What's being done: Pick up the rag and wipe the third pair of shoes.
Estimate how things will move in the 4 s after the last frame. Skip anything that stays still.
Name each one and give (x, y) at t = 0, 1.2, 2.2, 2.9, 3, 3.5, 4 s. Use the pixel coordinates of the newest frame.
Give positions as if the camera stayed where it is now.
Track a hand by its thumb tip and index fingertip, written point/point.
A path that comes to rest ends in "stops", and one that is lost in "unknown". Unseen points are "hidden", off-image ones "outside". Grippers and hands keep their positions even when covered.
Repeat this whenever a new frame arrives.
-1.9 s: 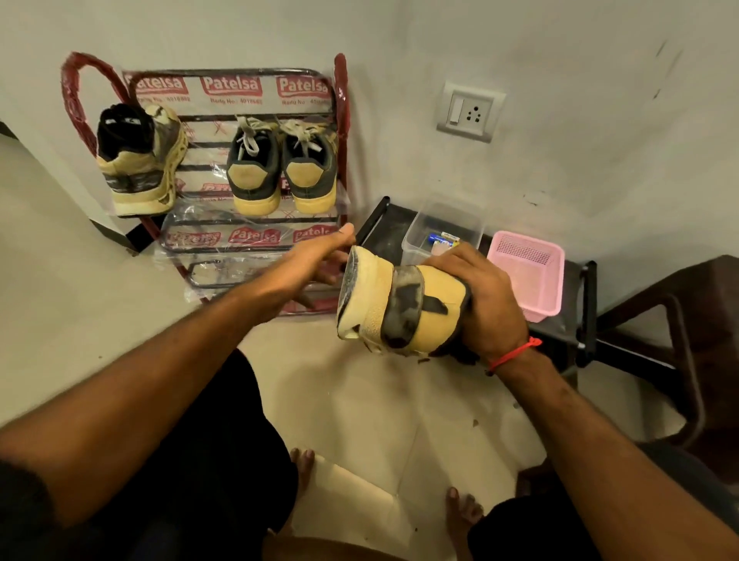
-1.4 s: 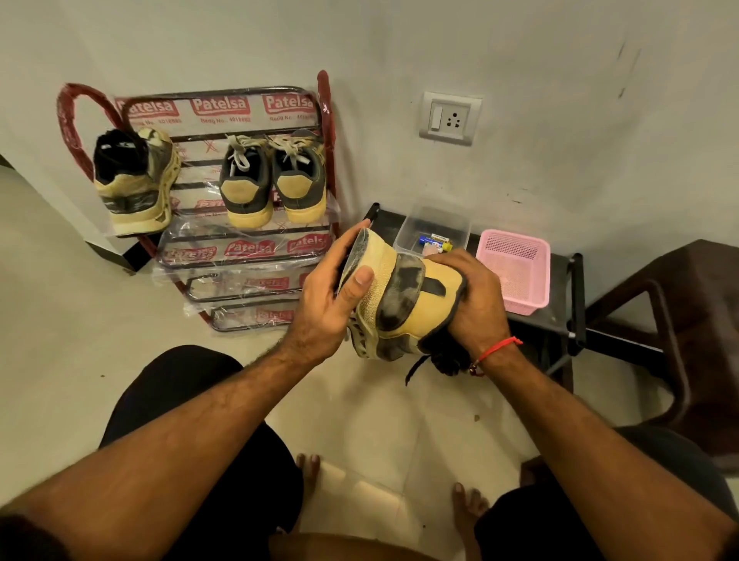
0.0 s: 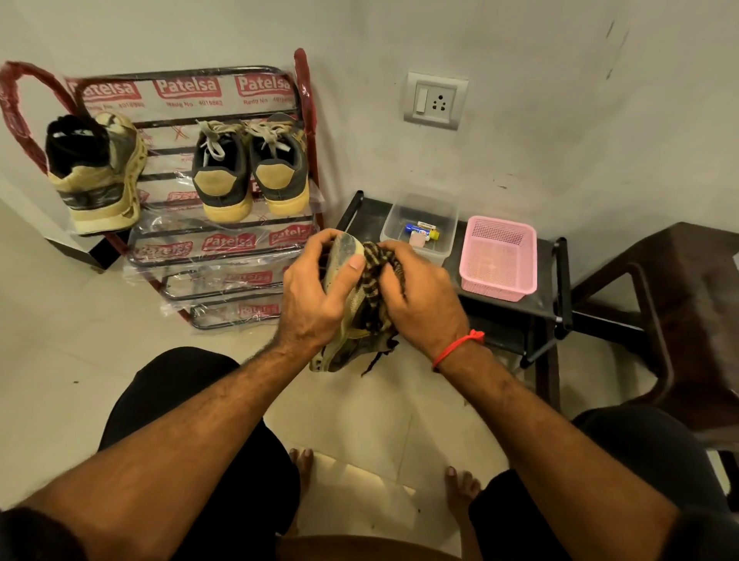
yellow and grey sneaker with black laces: (350, 318) (312, 255) (312, 276) (314, 264) (309, 273) (343, 294) (388, 314)
brown checkered rag: (379, 283) (349, 306) (345, 278) (357, 312) (353, 342) (390, 325) (417, 304)
left hand: (353, 252)/(345, 234) (247, 207)/(278, 228) (256, 206)/(284, 225) (252, 218)/(291, 235) (232, 218)/(272, 232) (278, 220)/(296, 228) (383, 313)/(367, 295)
right hand: (382, 264)/(374, 249) (349, 334)/(334, 303) (343, 317)/(333, 278) (347, 333)/(332, 311) (358, 355)/(345, 336) (397, 304)/(379, 282) (426, 281)/(404, 259)

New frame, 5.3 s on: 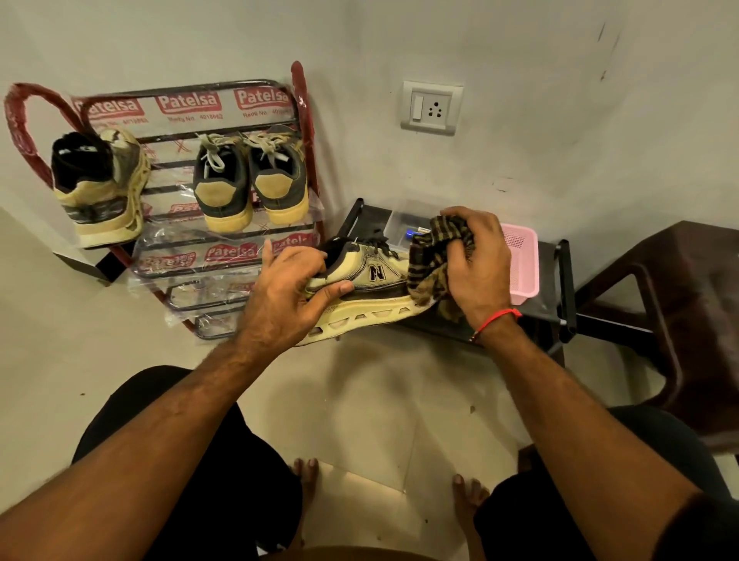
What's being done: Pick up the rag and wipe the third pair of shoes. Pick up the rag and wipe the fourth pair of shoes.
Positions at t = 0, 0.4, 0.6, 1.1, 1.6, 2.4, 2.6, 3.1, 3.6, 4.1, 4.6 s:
yellow and grey sneaker with black laces: (367, 289) (329, 309) (278, 324) (97, 207) (129, 127) (160, 183) stops
yellow and grey sneaker with black laces: (99, 187) (99, 187) (99, 187) (99, 187) (99, 187) (96, 193) (97, 196) (96, 189) (65, 181) (355, 295) (432, 306)
brown checkered rag: (434, 260) (413, 261) (367, 264) (272, 257) (255, 255) (252, 255) (253, 259) (261, 261) (262, 262) (416, 260) (486, 271)
left hand: (345, 284)/(322, 283) (326, 270)/(307, 273) (278, 313)/(277, 281) (104, 248)/(73, 213) (144, 163)/(132, 139) (96, 150)/(86, 168) (108, 147)/(87, 167) (76, 142)/(67, 158) (9, 123)/(22, 153) (360, 239)/(340, 270) (435, 263)/(422, 292)
right hand: (458, 241)/(446, 215) (426, 224)/(415, 222) (385, 232)/(362, 227) (278, 236)/(288, 204) (261, 234)/(275, 204) (257, 238)/(269, 209) (258, 242)/(270, 212) (265, 246)/(274, 215) (263, 248)/(266, 207) (409, 260)/(419, 218) (486, 286)/(482, 256)

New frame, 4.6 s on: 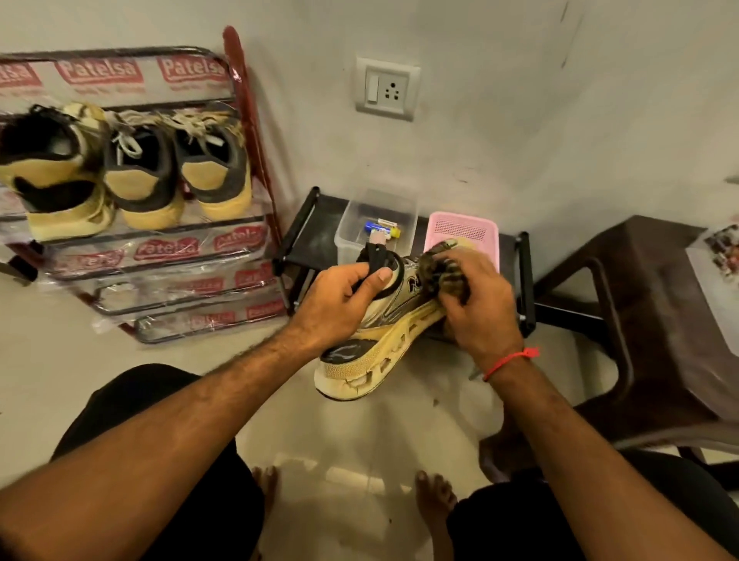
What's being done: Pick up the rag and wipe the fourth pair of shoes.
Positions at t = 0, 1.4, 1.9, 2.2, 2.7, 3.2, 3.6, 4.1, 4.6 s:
yellow and grey sneaker with black laces: (385, 318) (349, 322) (347, 329) (361, 322) (358, 323) (358, 314) (348, 298) (348, 294) (358, 314)
brown checkered rag: (445, 274) (397, 309) (415, 282) (437, 277) (415, 284) (437, 268) (388, 288) (403, 292) (448, 263)
left hand: (388, 268)/(375, 299) (354, 262)/(356, 290) (368, 277)/(367, 302) (376, 299)/(361, 319) (365, 291)/(358, 310) (358, 283)/(358, 299) (333, 258)/(334, 282) (334, 259)/(336, 282) (349, 274)/(350, 294)
right hand: (445, 290)/(440, 258) (389, 317)/(394, 287) (403, 289)/(399, 263) (438, 282)/(436, 257) (403, 292)/(402, 268) (437, 274)/(433, 250) (385, 299)/(383, 278) (405, 284)/(405, 264) (447, 270)/(448, 249)

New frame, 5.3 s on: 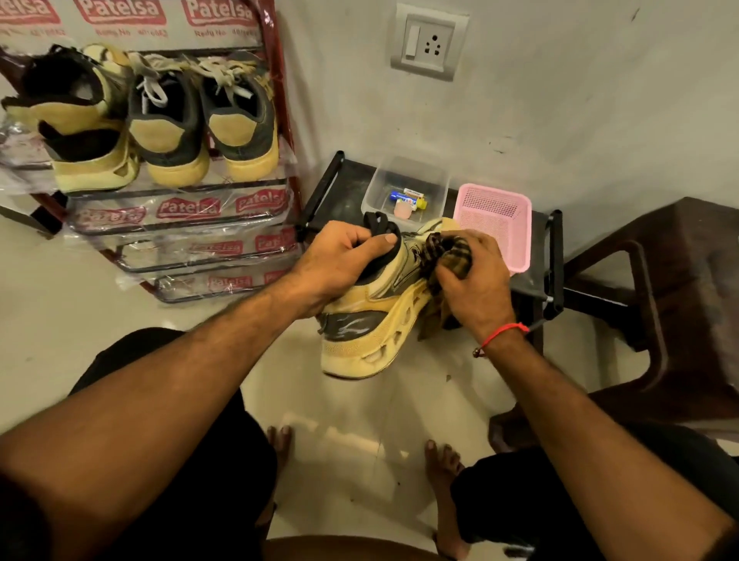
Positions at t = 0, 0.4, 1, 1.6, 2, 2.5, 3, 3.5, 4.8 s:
yellow and grey sneaker with black laces: (381, 295) (391, 270) (367, 295) (404, 281) (397, 274) (369, 308) (376, 312) (369, 313) (376, 304)
brown checkered rag: (446, 260) (350, 338) (399, 294) (345, 367) (353, 343) (404, 299) (394, 312) (398, 291) (461, 251)
left hand: (391, 234)/(384, 263) (380, 230)/(374, 262) (378, 224)/(378, 252) (395, 241)/(391, 269) (388, 238)/(386, 264) (387, 235)/(389, 256) (385, 237)/(388, 260) (384, 241)/(385, 268) (384, 257)/(372, 282)
right hand: (434, 265)/(443, 236) (351, 336)/(343, 295) (381, 313)/(379, 271) (347, 353)/(337, 314) (363, 335)/(356, 299) (395, 302)/(392, 271) (389, 315)/(385, 284) (386, 295)/(392, 269) (445, 257)/(446, 236)

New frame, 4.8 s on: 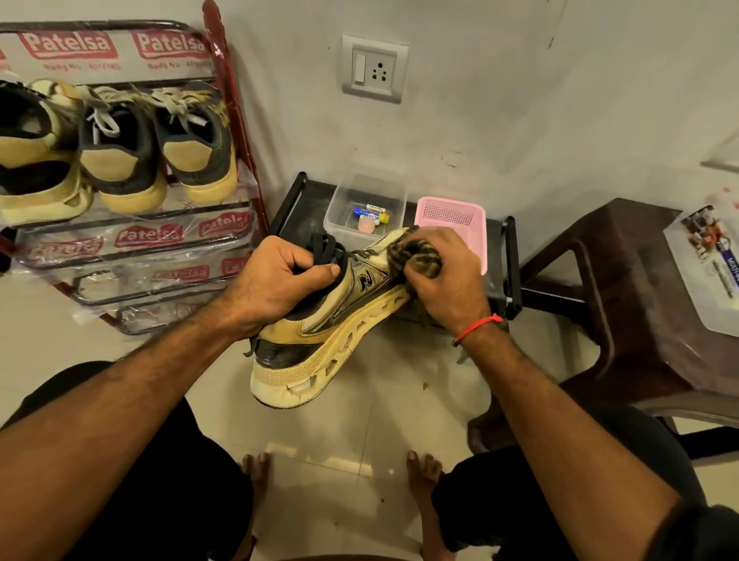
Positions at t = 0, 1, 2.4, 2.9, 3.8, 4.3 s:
yellow and grey sneaker with black laces: (335, 315) (327, 308) (304, 395) (298, 398) (323, 347) (280, 307)
brown checkered rag: (413, 259) (406, 268) (377, 344) (369, 353) (410, 288) (355, 266)
left hand: (339, 270)/(330, 294) (325, 261)/(311, 289) (353, 285)/(329, 324) (363, 291)/(341, 304) (320, 277)/(324, 289) (335, 270)/(332, 280)
right hand: (399, 265)/(399, 246) (396, 270)/(391, 249) (346, 342)/(337, 311) (341, 379)/(326, 349) (392, 296)/(381, 237) (354, 276)/(347, 239)

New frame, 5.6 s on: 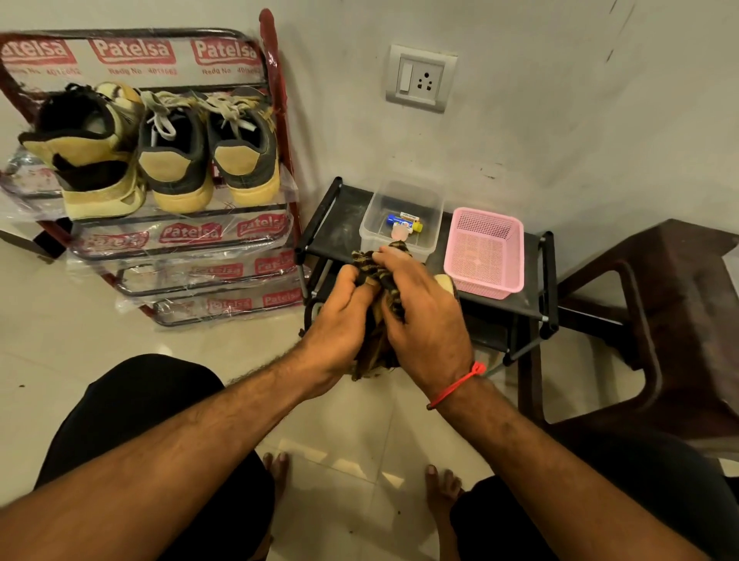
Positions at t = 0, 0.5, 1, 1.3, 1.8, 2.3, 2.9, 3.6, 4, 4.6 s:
yellow and grey sneaker with black laces: (375, 330) (352, 311) (366, 307) (362, 309) (357, 295) (369, 317) (381, 339) (377, 362) (365, 373) (341, 317)
brown checkered rag: (379, 295) (361, 339) (413, 279) (402, 288) (378, 343) (409, 287) (433, 328) (446, 303) (405, 272) (323, 359)
left hand: (370, 277)/(385, 273) (325, 257)/(331, 259) (371, 276)/(372, 281) (368, 276)/(367, 278) (339, 258)/(346, 257) (382, 283)/(378, 290) (404, 340)/(393, 296) (410, 322)/(386, 311) (376, 278)/(350, 284) (297, 235)/(284, 248)
right hand: (383, 293)/(379, 254) (362, 345)/(352, 324) (427, 268)/(423, 243) (401, 293)/(397, 273) (367, 326)/(367, 315) (402, 282)/(403, 267) (424, 280)/(419, 276) (457, 244)/(445, 235) (378, 291)/(397, 237) (342, 347)/(332, 330)

